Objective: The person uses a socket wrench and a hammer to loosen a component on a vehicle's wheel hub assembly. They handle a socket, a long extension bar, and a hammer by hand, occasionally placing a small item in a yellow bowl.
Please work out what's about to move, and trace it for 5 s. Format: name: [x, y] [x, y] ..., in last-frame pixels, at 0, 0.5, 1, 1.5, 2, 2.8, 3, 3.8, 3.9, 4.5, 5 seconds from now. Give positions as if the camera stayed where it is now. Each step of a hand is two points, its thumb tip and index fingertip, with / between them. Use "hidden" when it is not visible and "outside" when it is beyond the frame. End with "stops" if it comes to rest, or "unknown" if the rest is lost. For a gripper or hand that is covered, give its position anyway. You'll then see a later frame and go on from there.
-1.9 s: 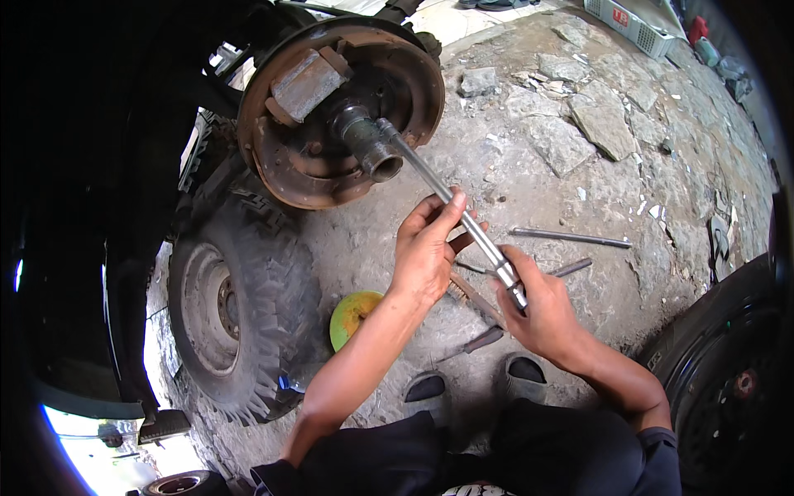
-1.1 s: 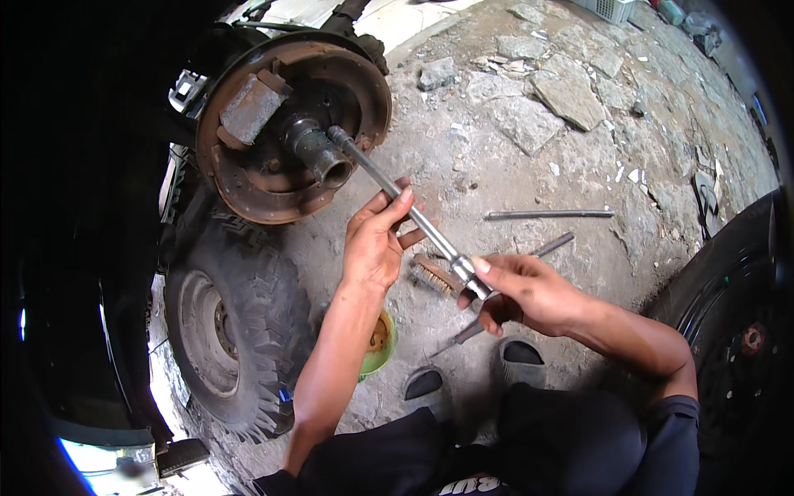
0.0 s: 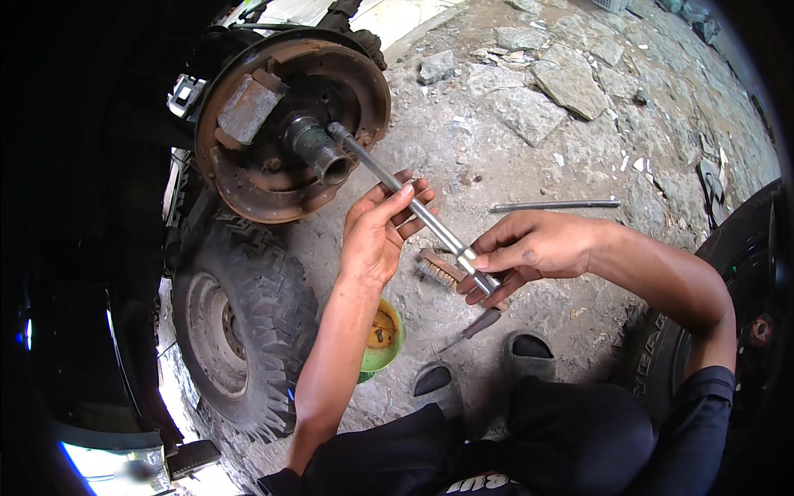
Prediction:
left hand: [405, 188]/[412, 176] [401, 179]/[414, 170] [406, 193]/[415, 185] [428, 194]/[440, 203] [413, 193]/[422, 196] [401, 181]/[428, 174] [388, 185]/[405, 186] [387, 189]/[406, 190] [387, 190]/[411, 188] [401, 176]/[425, 165] [396, 187]/[415, 181]
right hand: [469, 264]/[467, 277] [475, 266]/[467, 280] [470, 265]/[473, 283] [473, 277]/[498, 278] [470, 285]/[491, 272] [478, 237]/[440, 253] [452, 266]/[453, 235] [490, 240]/[452, 233] [488, 239]/[446, 249] [492, 244]/[446, 240] [447, 251]/[434, 273]

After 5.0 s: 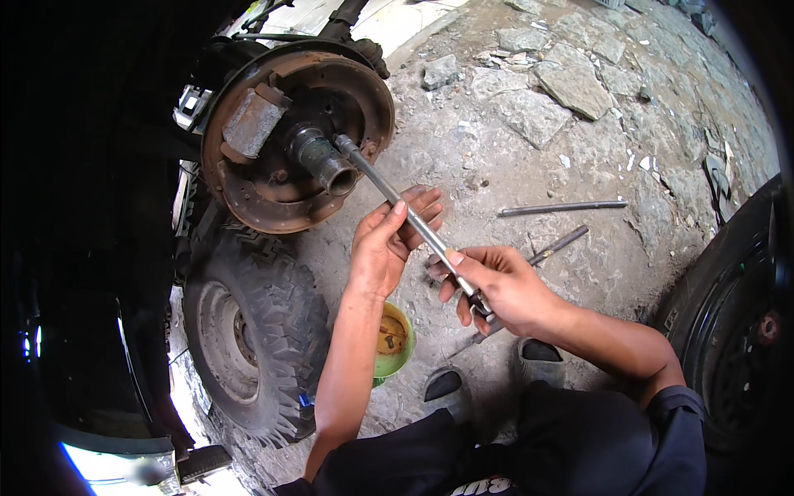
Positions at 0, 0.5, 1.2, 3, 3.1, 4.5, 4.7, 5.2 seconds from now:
left hand: [401, 196]/[420, 189] [403, 203]/[415, 197] [385, 189]/[401, 189] [383, 187]/[390, 182] [383, 186]/[390, 182] [370, 174]/[388, 174] [370, 173]/[385, 171] [376, 178]/[389, 172]
right hand: [452, 259]/[440, 281] [459, 253]/[455, 273] [432, 246]/[447, 260] [417, 225]/[425, 240] [416, 226]/[426, 239] [407, 216]/[416, 218] [404, 211]/[414, 206] [400, 206]/[410, 218]

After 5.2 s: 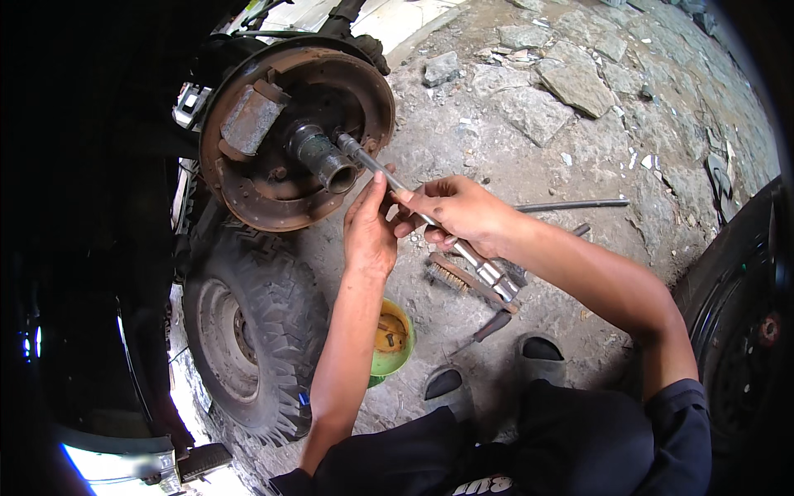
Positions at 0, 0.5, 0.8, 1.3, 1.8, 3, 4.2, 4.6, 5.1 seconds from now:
chrome extension bar with socket: [426, 215] [421, 221] [423, 222] [417, 221] [433, 201] [434, 292] [437, 315] [442, 315] [430, 323]
dark steel bolt: hidden hidden hidden [343, 134] [362, 130] [373, 279] [376, 330] [386, 331] [394, 333]
left hand: [377, 175]/[391, 168] [372, 175]/[388, 171] [374, 175]/[383, 168] [373, 181]/[389, 172] [412, 185]/[426, 170] [378, 315]/[376, 297] [376, 341]/[376, 332] [384, 340]/[380, 337] [389, 338]/[393, 338]
right hand: [402, 203]/[411, 215] [400, 211]/[412, 217] [399, 205]/[416, 210] [403, 210]/[408, 221] [437, 219]/[442, 213] [447, 306]/[458, 300] [446, 323]/[460, 315] [449, 325]/[463, 316] [438, 331]/[449, 322]

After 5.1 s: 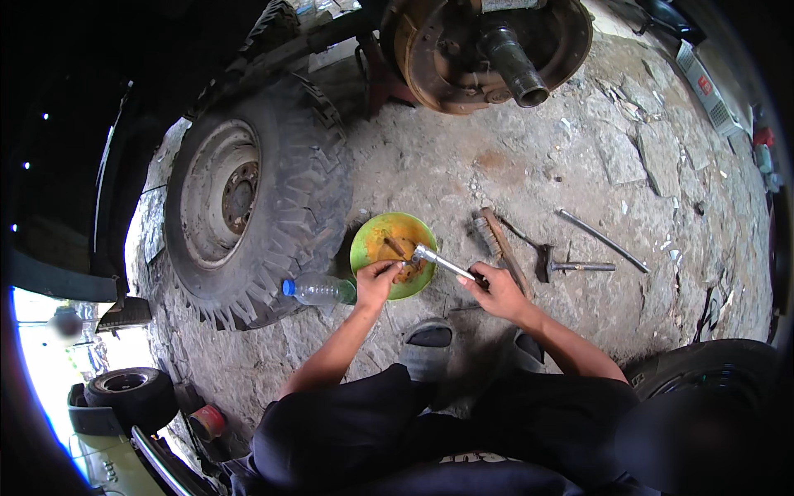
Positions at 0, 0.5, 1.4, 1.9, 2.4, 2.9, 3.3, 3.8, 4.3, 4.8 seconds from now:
chrome extension bar with socket: [457, 270] [453, 263] [475, 255] [455, 224] [479, 209] [456, 258] [448, 273] [502, 271] [555, 180] [555, 148]
claw hammer: [571, 265] [571, 265] [571, 265] [571, 265] [571, 265] [571, 265] [573, 266] [565, 266] [557, 272] [587, 270]
left hand: [398, 265]/[400, 267] [391, 255]/[392, 257] [443, 203]/[450, 198] [398, 160]/[415, 155] [460, 165]/[482, 169] [446, 236]/[453, 236] [441, 235]/[456, 237] [507, 235]/[521, 242] [549, 134]/[571, 149] [538, 84]/[561, 95]
right hand: [463, 281]/[472, 279] [456, 270]/[465, 271] [482, 269]/[467, 269] [496, 290]/[476, 274] [505, 277]/[474, 278] [531, 270]/[536, 262] [550, 273]/[562, 253] [553, 279]/[565, 263] [551, 279]/[561, 267] [598, 299]/[577, 237]

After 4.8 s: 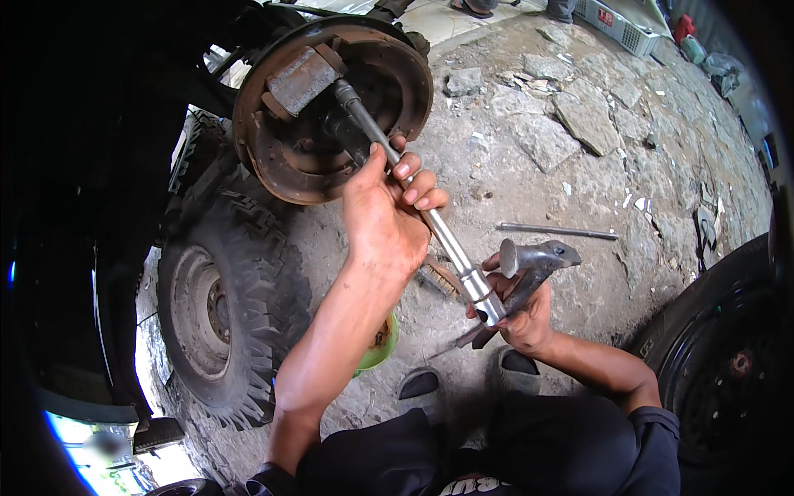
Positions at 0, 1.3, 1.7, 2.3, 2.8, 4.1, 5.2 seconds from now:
chrome extension bar with socket: [417, 198] [441, 162] [449, 168] [446, 161] [443, 156] [432, 164] [428, 171]
claw hammer: [526, 283] [650, 276] [666, 339] [651, 365] [669, 376] [621, 295] [610, 306]
long steel rod: [558, 231] [558, 231] [558, 231] [558, 231] [558, 231] [558, 231] [551, 195]
left hand: [378, 146]/[401, 146] [515, 208]/[486, 207] [515, 203]/[491, 203] [497, 207]/[504, 198] [508, 195]/[485, 195] [482, 205]/[486, 203] [482, 230]/[490, 217]
right hand: [515, 324]/[490, 264] [602, 325]/[584, 270] [579, 334]/[564, 321] [573, 316]/[548, 314] [593, 346]/[570, 317] [591, 259]/[568, 275] [536, 194]/[547, 193]

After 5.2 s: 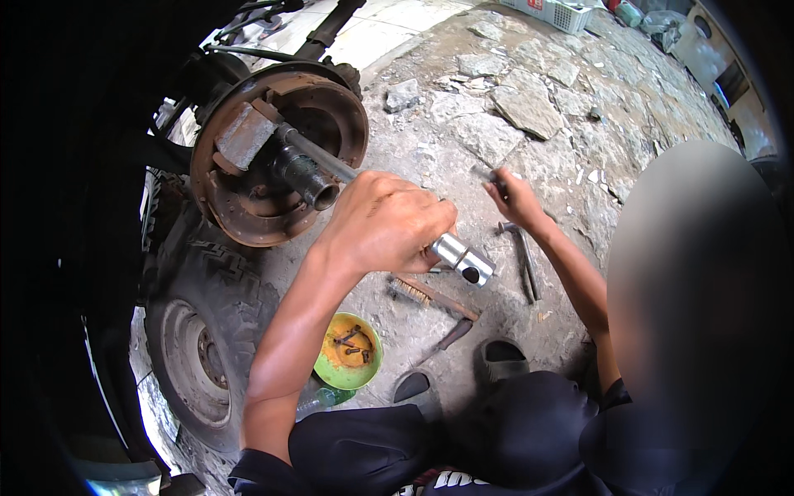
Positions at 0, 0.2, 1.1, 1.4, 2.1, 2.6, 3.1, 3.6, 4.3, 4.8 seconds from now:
chrome extension bar with socket: [372, 197] [376, 193] [376, 197] [368, 200] [379, 187] [382, 184] [376, 186] [378, 191] [384, 182] [391, 180]
long steel rod: [502, 188] [520, 178] [505, 228] [508, 231] [503, 232] [511, 226] [493, 210] [545, 161] [415, 423] [424, 358]
left hand: [431, 240]/[435, 227] [426, 232]/[432, 226] [424, 235]/[429, 231] [419, 241]/[422, 235] [426, 231]/[426, 217] [430, 223]/[434, 214] [423, 224]/[429, 218] [426, 228]/[432, 220] [422, 224]/[424, 212] [426, 224]/[429, 211]
right hand: [487, 190]/[498, 188] [489, 183]/[516, 196] [473, 250]/[480, 245] [476, 257]/[487, 249] [463, 262]/[466, 243] [563, 165]/[551, 164] [555, 122]/[562, 148] outside/[612, 15] [360, 487]/[340, 479] [464, 225]/[461, 208]

